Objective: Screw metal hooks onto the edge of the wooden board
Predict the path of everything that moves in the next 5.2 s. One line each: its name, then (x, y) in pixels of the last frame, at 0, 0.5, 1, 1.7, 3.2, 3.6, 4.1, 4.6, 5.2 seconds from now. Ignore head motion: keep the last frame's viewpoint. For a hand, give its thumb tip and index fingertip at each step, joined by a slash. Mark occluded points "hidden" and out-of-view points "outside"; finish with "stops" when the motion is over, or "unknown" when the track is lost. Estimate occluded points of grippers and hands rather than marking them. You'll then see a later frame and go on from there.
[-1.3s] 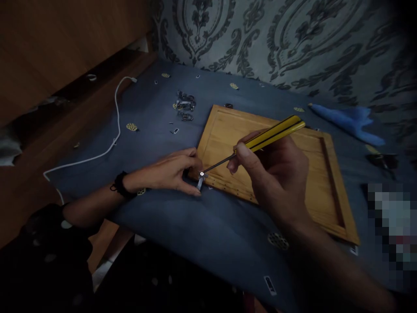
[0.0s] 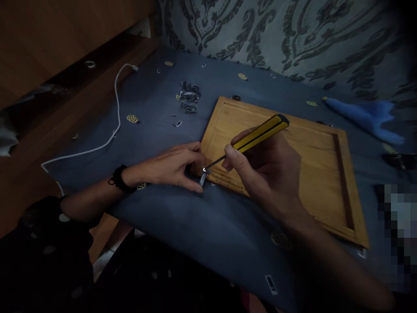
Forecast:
yellow and black screwdriver: (253, 139) (250, 149) (249, 141) (250, 139) (245, 132) (242, 134) (241, 136) (242, 137) (247, 137)
right hand: (220, 150)/(233, 145) (212, 155)/(227, 153) (219, 148)/(225, 145) (221, 151)/(225, 137) (215, 140)/(228, 140) (212, 143)/(222, 142) (214, 149)/(218, 141) (216, 150)/(222, 142) (221, 152)/(229, 135)

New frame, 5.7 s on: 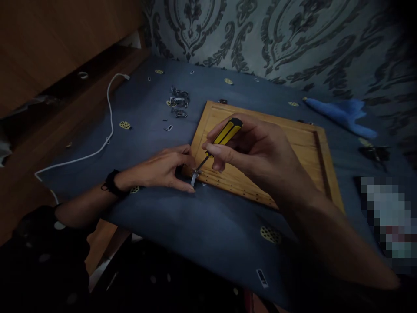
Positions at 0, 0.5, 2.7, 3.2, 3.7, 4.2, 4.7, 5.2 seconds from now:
yellow and black screwdriver: (221, 139) (221, 138) (230, 144) (223, 142) (223, 142) stops
right hand: (200, 151)/(205, 139) (198, 153)/(208, 145) (207, 162)/(234, 165) (208, 152)/(217, 156) unknown

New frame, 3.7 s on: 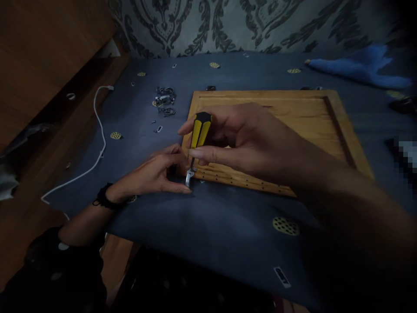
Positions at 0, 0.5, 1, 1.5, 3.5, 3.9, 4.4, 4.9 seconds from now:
yellow and black screwdriver: (199, 136) (200, 135) (196, 134) (199, 133) (196, 135) (197, 136) (198, 134) (207, 117)

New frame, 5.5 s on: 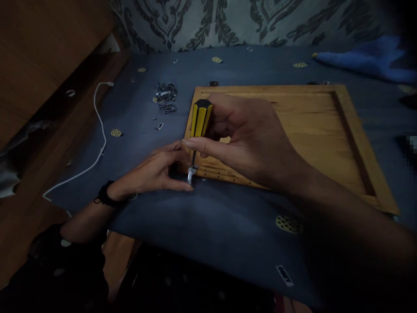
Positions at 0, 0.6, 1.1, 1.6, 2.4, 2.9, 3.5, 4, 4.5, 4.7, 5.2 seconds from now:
yellow and black screwdriver: (199, 128) (200, 130) (200, 132) (201, 130) (210, 118) (209, 123) (207, 129) (201, 131) (212, 112) (205, 123) (201, 126)

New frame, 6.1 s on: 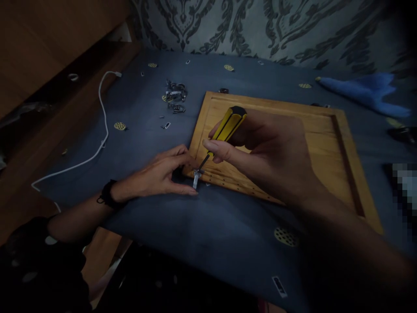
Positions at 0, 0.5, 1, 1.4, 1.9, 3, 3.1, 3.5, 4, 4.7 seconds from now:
yellow and black screwdriver: (224, 132) (222, 144) (216, 139) (215, 140) (272, 96) (233, 142) stops
small metal screw: (162, 127) (162, 127) (162, 127) (162, 127) (162, 127) (160, 124) (161, 124) (181, 143) (204, 169) (204, 170)
left hand: (200, 194)/(196, 173) (199, 194)/(197, 170) (200, 195)/(197, 170) (201, 194)/(198, 169) (201, 196)/(199, 172) (160, 126)/(161, 129) (159, 125)/(161, 128) (183, 141)/(178, 144) (203, 168)/(199, 171) (203, 172)/(201, 174)
right hand: (197, 144)/(211, 143) (204, 163)/(213, 162) (199, 150)/(206, 158) (198, 150)/(207, 159) (251, 83)/(250, 110) (227, 133)/(227, 126) (227, 134)/(227, 125) (229, 130)/(228, 127) stops

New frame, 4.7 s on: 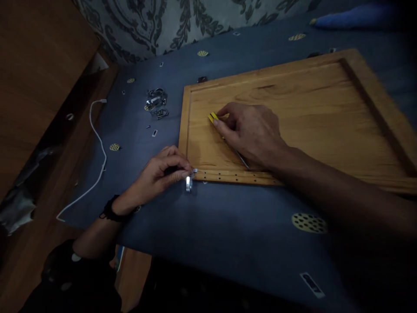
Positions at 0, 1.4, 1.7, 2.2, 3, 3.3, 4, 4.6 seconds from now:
small metal screw: (192, 171) (182, 165) (184, 165) (189, 170) (190, 171) (190, 172) hidden hidden
left hand: (193, 173)/(193, 175) (185, 163)/(182, 169) (187, 164)/(184, 170) (192, 169)/(189, 174) (193, 172)/(191, 174) (192, 173)/(194, 173) (193, 205)/(196, 166) (195, 197)/(193, 170)
right hand: (215, 121)/(215, 117) (192, 186)/(191, 174) (190, 190)/(192, 173) (188, 191)/(196, 175) (190, 189)/(195, 173) (190, 190)/(195, 174) (192, 188)/(194, 173) (197, 177)/(194, 179)

